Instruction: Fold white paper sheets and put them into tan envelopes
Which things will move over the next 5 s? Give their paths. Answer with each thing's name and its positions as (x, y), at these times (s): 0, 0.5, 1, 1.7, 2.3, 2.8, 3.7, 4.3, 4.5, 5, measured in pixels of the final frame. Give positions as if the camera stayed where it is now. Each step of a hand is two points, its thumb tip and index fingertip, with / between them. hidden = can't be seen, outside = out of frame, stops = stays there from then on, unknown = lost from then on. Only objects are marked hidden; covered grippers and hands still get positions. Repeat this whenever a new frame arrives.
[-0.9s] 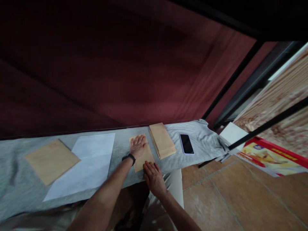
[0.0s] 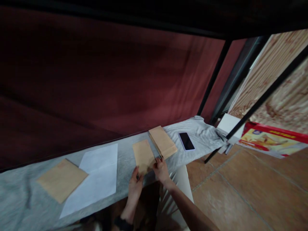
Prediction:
tan envelope: (144, 157) (151, 141) (161, 140) stops
white paper sheet: (94, 178) (94, 178) (94, 178) (92, 176) (128, 166) (128, 161) (132, 158) stops
left hand: (141, 173)/(140, 167) (145, 170)/(144, 167) (134, 180)/(136, 174) (108, 194)/(109, 185) (147, 175)/(151, 166) (126, 185)/(126, 174) (134, 172)/(132, 165) (124, 149)/(120, 146) (136, 152)/(135, 146) (130, 155)/(127, 149)
right hand: (157, 165)/(155, 161) (165, 148)/(164, 147) (171, 146)/(171, 143) (154, 171)/(149, 166) (150, 162)/(148, 161) (149, 162)/(147, 158) (143, 168)/(140, 161) (141, 170)/(139, 162) (142, 169)/(139, 161) (143, 166)/(139, 160)

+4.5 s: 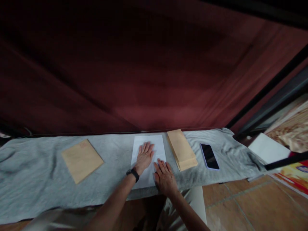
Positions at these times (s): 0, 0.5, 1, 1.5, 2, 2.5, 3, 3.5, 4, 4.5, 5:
white paper sheet: (149, 160) (149, 159) (149, 159) (149, 160) (150, 162) (150, 164) (149, 168) (149, 166) (149, 164) (149, 159) (149, 156)
left hand: (151, 152)/(152, 144) (146, 153)/(143, 145) (144, 156)/(143, 148) (145, 156)/(143, 148) (140, 180)/(141, 168) (137, 188)/(141, 175) (132, 193)/(138, 189) (131, 184)/(133, 181) (132, 178)/(133, 176) (134, 161)/(133, 167) (135, 157)/(133, 159)
right hand: (156, 174)/(154, 164) (157, 171)/(155, 162) (153, 156)/(154, 147) (157, 169)/(156, 159) (161, 181)/(160, 169) (161, 186)/(160, 172) (166, 184)/(162, 182) (168, 179)/(165, 180) (165, 175)/(164, 176) (165, 160)/(165, 162) (164, 157)/(167, 158)

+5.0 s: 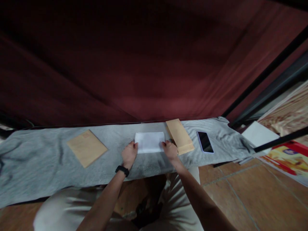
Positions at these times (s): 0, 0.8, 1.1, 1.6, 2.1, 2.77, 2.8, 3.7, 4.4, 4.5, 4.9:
left hand: (137, 144)/(135, 146) (138, 143)/(135, 144) (137, 142)/(136, 140) (143, 145)/(140, 138) (137, 149)/(135, 142) (150, 162)/(152, 155) (151, 163)/(152, 156) (153, 166)/(153, 157) (148, 164)/(152, 158) (147, 164)/(150, 160) (142, 158)/(142, 149)
right hand: (163, 143)/(166, 145) (151, 145)/(151, 139) (151, 148)/(152, 141) (157, 148)/(159, 140) (163, 143)/(164, 141) (151, 166)/(149, 167) (151, 166)/(149, 168) (149, 141)/(149, 135) (162, 160)/(159, 151) (162, 159)/(159, 151) (164, 153)/(160, 152)

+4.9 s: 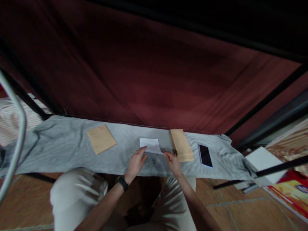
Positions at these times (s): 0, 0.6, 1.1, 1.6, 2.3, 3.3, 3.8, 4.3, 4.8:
white paper sheet: (151, 146) (156, 149) (154, 151) (153, 153) (154, 153) (154, 153) (161, 137) (155, 151) (155, 149)
left hand: (145, 155)/(147, 148) (142, 148)/(140, 151) (142, 158)/(142, 159) (143, 155)/(140, 155) (152, 150)/(155, 143) unknown
right hand: (165, 155)/(162, 154) (173, 145)/(173, 143) (145, 161)/(144, 154) (156, 155)/(158, 148) (154, 153)/(155, 147) (163, 159)/(164, 152) (169, 147)/(167, 145) (165, 162)/(161, 161) (166, 154)/(164, 156)

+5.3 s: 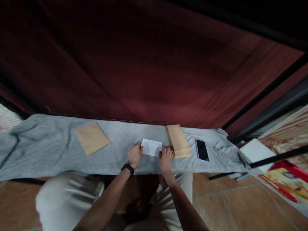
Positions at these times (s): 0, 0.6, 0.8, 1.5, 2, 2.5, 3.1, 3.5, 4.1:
tan envelope: (92, 139) (92, 139) (92, 139) (92, 139) (92, 140) (104, 144) (131, 155) (131, 160) (131, 159)
left hand: (142, 147)/(141, 147) (149, 151)/(149, 144) (146, 151)/(145, 143) (143, 152)/(142, 144) (106, 153)/(103, 145) (114, 156)/(117, 154) (137, 178)/(139, 156) (133, 174)/(141, 152) (134, 173)/(141, 151)
right hand: (162, 152)/(162, 149) (154, 154)/(154, 147) (156, 155)/(157, 147) (150, 152)/(151, 145) (154, 153)/(156, 145) (154, 153)/(155, 147) (143, 167)/(141, 163) (145, 170)/(142, 166) (149, 164)/(146, 161)

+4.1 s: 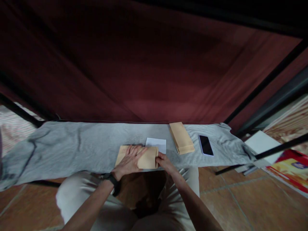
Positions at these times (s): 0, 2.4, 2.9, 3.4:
tan envelope: (138, 157) (144, 160) (138, 156) (128, 154)
left hand: (142, 169)/(146, 149) (148, 170)/(156, 152) (141, 163)/(144, 146) (134, 159)/(134, 141)

